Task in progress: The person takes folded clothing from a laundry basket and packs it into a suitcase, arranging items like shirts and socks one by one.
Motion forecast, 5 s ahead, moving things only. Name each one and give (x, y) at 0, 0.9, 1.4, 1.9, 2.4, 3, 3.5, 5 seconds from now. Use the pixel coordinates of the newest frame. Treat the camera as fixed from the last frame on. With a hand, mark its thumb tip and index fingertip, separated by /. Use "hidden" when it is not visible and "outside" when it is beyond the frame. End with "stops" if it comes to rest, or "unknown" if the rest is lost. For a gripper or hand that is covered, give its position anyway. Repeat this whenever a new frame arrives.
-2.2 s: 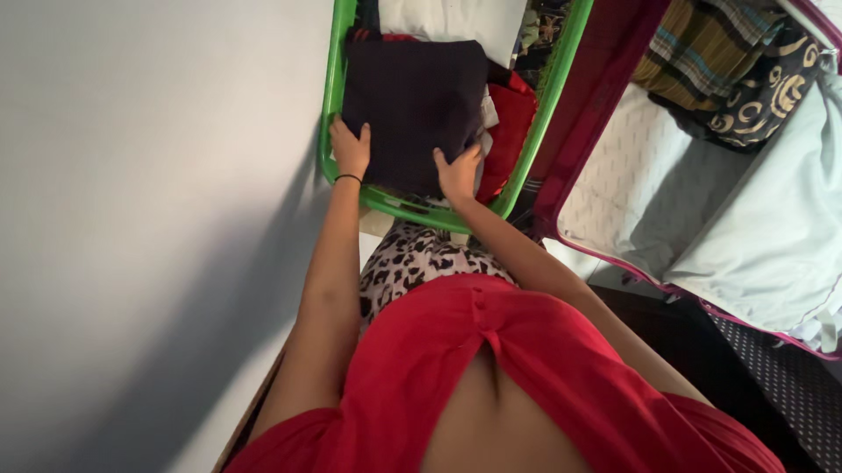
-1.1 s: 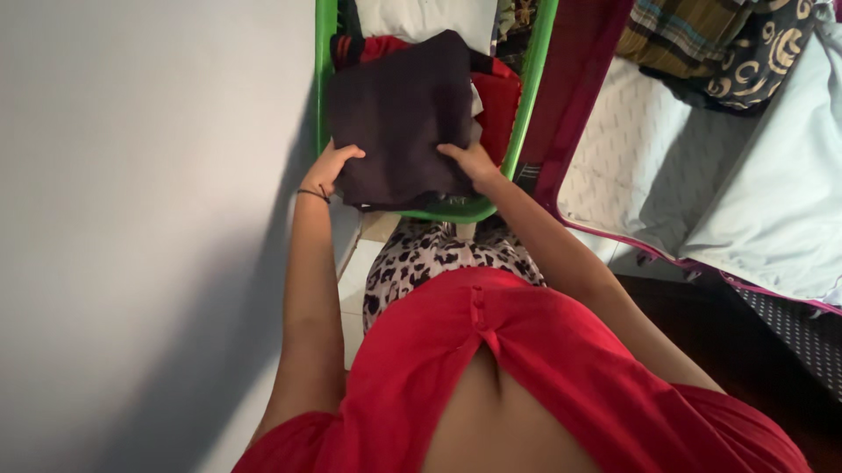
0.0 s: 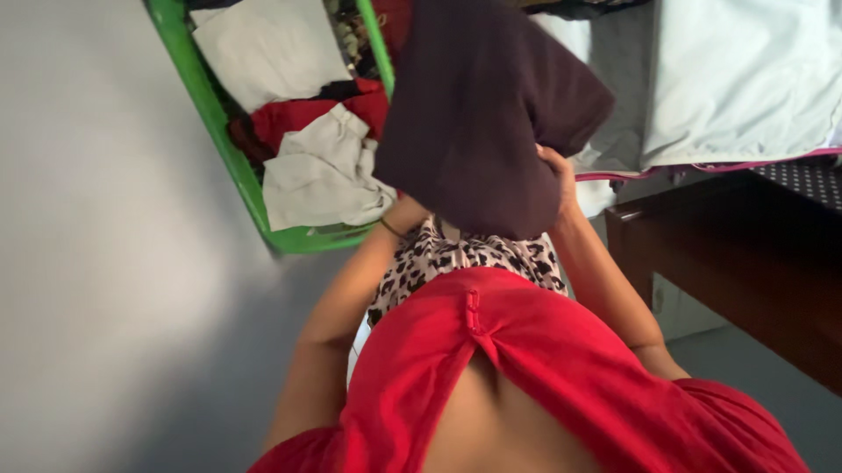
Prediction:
dark purple folded garment: (484, 116) (534, 11) outside outside outside outside stops
cream white shirt: (326, 173) (326, 173) (326, 173) (326, 173) (326, 173) (326, 173) (326, 173) (309, 186)
left hand: (461, 193)/(462, 154) (529, 9)/(518, 1) outside outside outside outside (525, 101)/(510, 73) (320, 220)/(294, 209)
right hand: (537, 151)/(513, 149) outside outside outside outside outside (517, 95)/(526, 51) (315, 196)/(313, 183)

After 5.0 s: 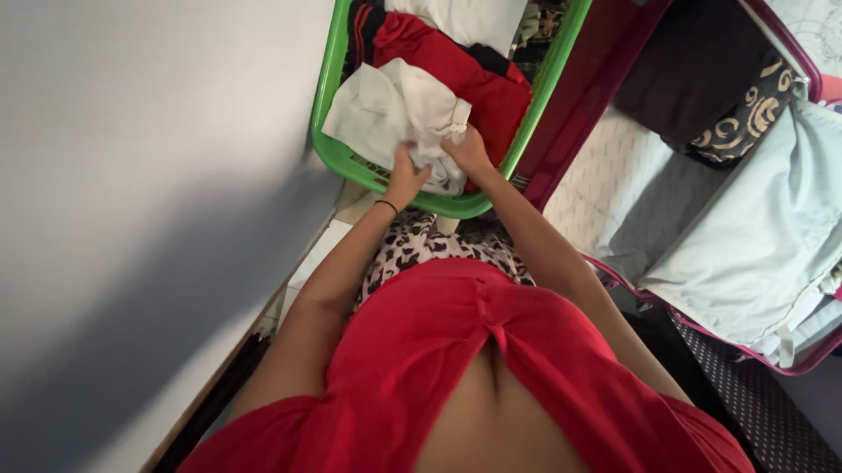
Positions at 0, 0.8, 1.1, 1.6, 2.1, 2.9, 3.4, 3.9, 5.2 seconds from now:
cream white shirt: (397, 118) (480, 131) (564, 157) (751, 228) (747, 228) (723, 236) (771, 322) outside (728, 244)
left hand: (433, 165)/(414, 138) (419, 53)/(412, 32) (468, 44)/(458, 11) (812, 204)/(803, 159) (838, 311)/(840, 310) (785, 189)/(777, 157) (839, 234)/outside outside (666, 193)/(685, 169)
right hand: (442, 141)/(445, 127) (625, 209)/(628, 194) (770, 273)/(775, 258) outside (804, 302)/(841, 309) outside outside outside (825, 317)/(840, 307)

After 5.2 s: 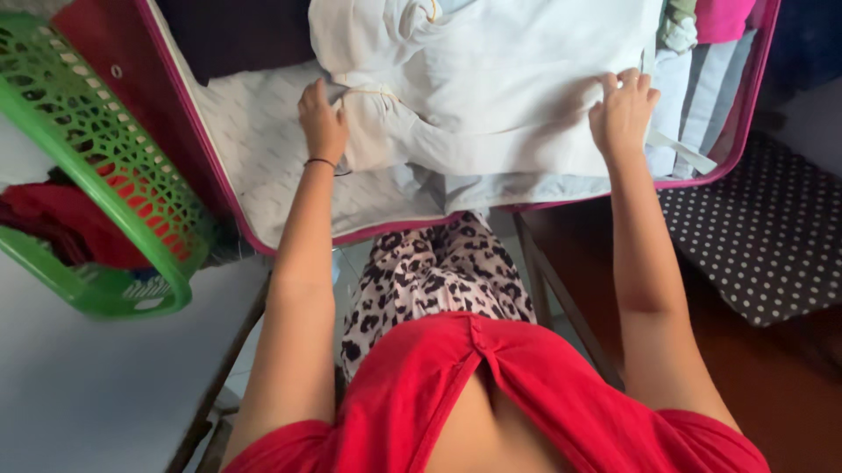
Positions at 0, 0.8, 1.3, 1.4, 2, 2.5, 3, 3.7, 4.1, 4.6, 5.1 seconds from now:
cream white shirt: (484, 89) (463, 107) (456, 103) (449, 106) (450, 111) (452, 113) (462, 122) (450, 126) (442, 128) (462, 130) (468, 142)
left hand: (342, 111)/(320, 79) (354, 62)/(374, 45) (336, 150)/(335, 122) (344, 158)/(337, 138) (339, 113)/(313, 90) (354, 123)/(350, 116) (381, 115)/(374, 113) (377, 133)/(377, 130) (372, 138)/(377, 129) (377, 185)/(373, 121) (419, 114)/(427, 96)
right hand: (600, 104)/(603, 82) (518, 62)/(527, 40) (559, 120)/(548, 105) (547, 134)/(531, 117) (343, 156)/(337, 105) (355, 137)/(359, 109) (453, 150)/(449, 137) (446, 164)/(456, 154) (432, 176)/(459, 158) (417, 194)/(422, 176) (485, 186)/(483, 176)

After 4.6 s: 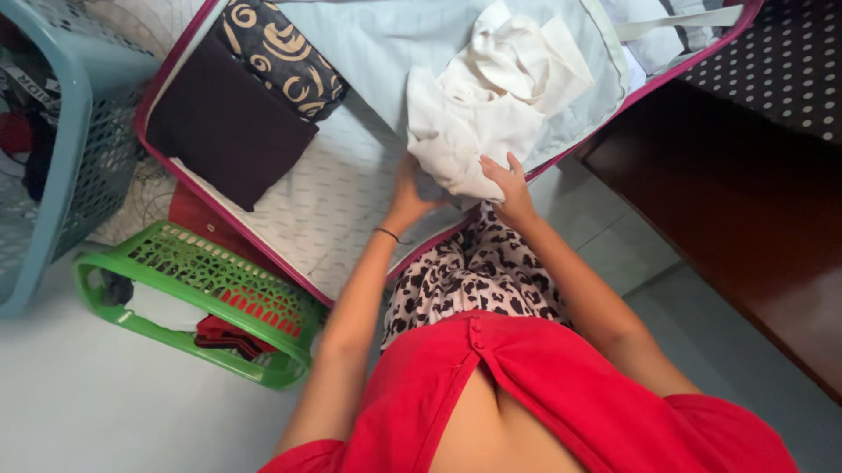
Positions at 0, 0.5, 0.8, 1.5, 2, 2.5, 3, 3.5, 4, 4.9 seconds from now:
cream white shirt: (487, 105) (501, 110) (513, 81) (482, 123) (368, 181) (364, 130) (367, 138) stops
left hand: (446, 199)/(411, 150) (443, 118)/(440, 98) (458, 70)/(446, 63) (439, 138)/(447, 135) (338, 201)/(349, 194) (342, 145)/(348, 137) (360, 135)/(361, 127) (357, 118)/(350, 119) (400, 215)/(383, 206) (363, 257)/(359, 249)
right hand: (483, 186)/(478, 168) (545, 134)/(538, 126) (555, 110)/(582, 98) (527, 110)/(512, 115) (399, 152)/(395, 158) (396, 108)/(402, 95) (380, 151)/(376, 120) (394, 171)/(372, 150) (447, 193)/(425, 172) (365, 206)/(360, 200)

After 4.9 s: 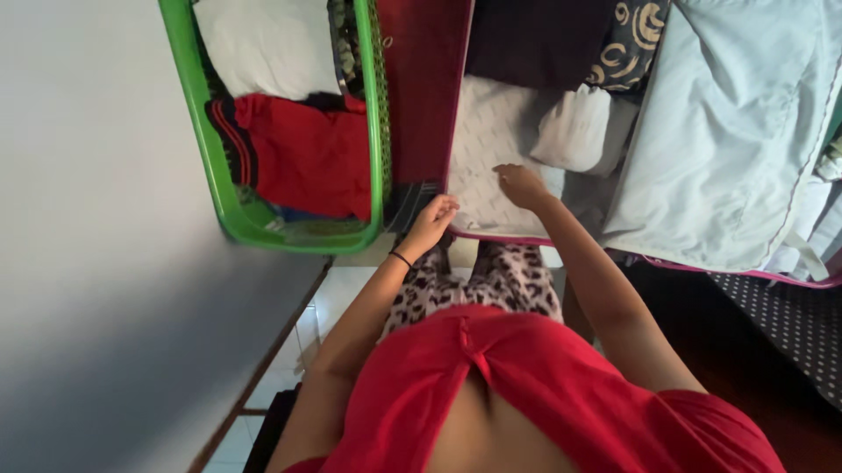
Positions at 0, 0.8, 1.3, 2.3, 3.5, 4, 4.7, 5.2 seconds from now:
cream white shirt: (574, 129) (553, 118) (558, 105) (533, 129) (512, 114) stops
red garment with black striped trim: (296, 155) (296, 155) (296, 155) (296, 155) (296, 155) (216, 141) (197, 144) (178, 153)
left hand: (453, 212)/(455, 202) (521, 135)/(509, 132) (522, 121)/(509, 110) (506, 96)/(507, 106) (318, 189)/(337, 184) (202, 183)/(212, 178) (211, 176)/(218, 165) (195, 168)/(198, 158)
right hand: (499, 177)/(493, 169) (525, 92)/(527, 85) (541, 104)/(535, 80) (562, 131)/(554, 143) (312, 174)/(298, 144) (231, 139)/(224, 96) (214, 156)/(208, 111) (168, 215)/(129, 164)

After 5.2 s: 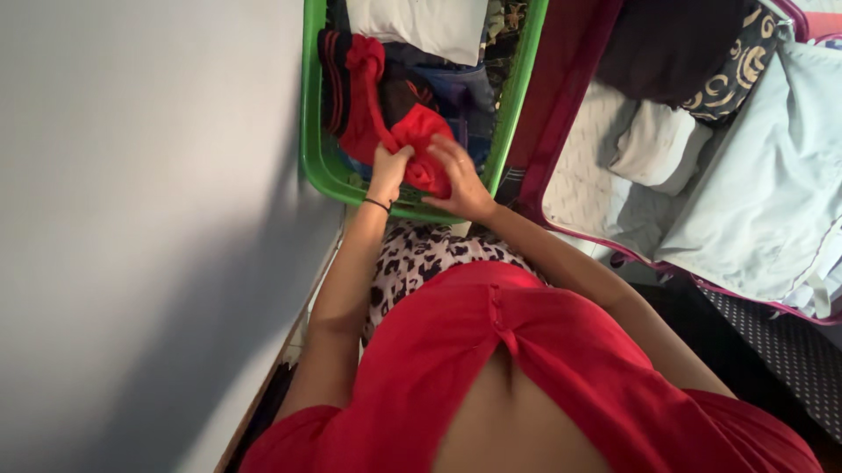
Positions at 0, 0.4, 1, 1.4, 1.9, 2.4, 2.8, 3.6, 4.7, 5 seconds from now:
red garment with black striped trim: (397, 129) (422, 150) (527, 186) (645, 200) (707, 214) (687, 197) (657, 201) (625, 124) (638, 124) (635, 125)
left hand: (412, 148)/(408, 136) (401, 130)/(402, 121) (490, 118)/(503, 96) (635, 159)/(650, 150) (704, 175)/(707, 165) (712, 181)/(708, 172) (665, 163)/(662, 159) (615, 128)/(610, 103) (625, 144)/(634, 91) (629, 140)/(633, 88)
right hand: (427, 199)/(431, 148) (459, 178)/(455, 140) (587, 213)/(566, 168) (715, 215)/(685, 178) (783, 244)/(818, 214) (706, 232)/(747, 223) (677, 220)/(654, 209) (639, 122)/(637, 114) (641, 141)/(673, 119) (641, 138)/(671, 116)

